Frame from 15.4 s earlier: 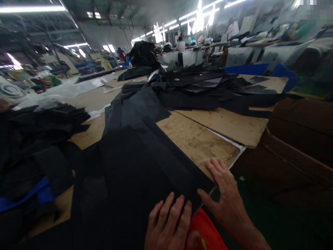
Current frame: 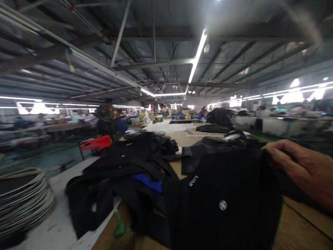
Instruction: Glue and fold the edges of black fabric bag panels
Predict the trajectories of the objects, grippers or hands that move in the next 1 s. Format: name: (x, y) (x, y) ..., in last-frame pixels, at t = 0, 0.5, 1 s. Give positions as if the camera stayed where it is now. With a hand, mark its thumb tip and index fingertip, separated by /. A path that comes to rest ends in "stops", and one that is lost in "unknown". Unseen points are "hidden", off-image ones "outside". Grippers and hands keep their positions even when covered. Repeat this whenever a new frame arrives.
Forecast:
black fabric panel with white logo: (224, 201) (235, 212) (245, 221)
right hand: (272, 155)/(271, 156) outside outside

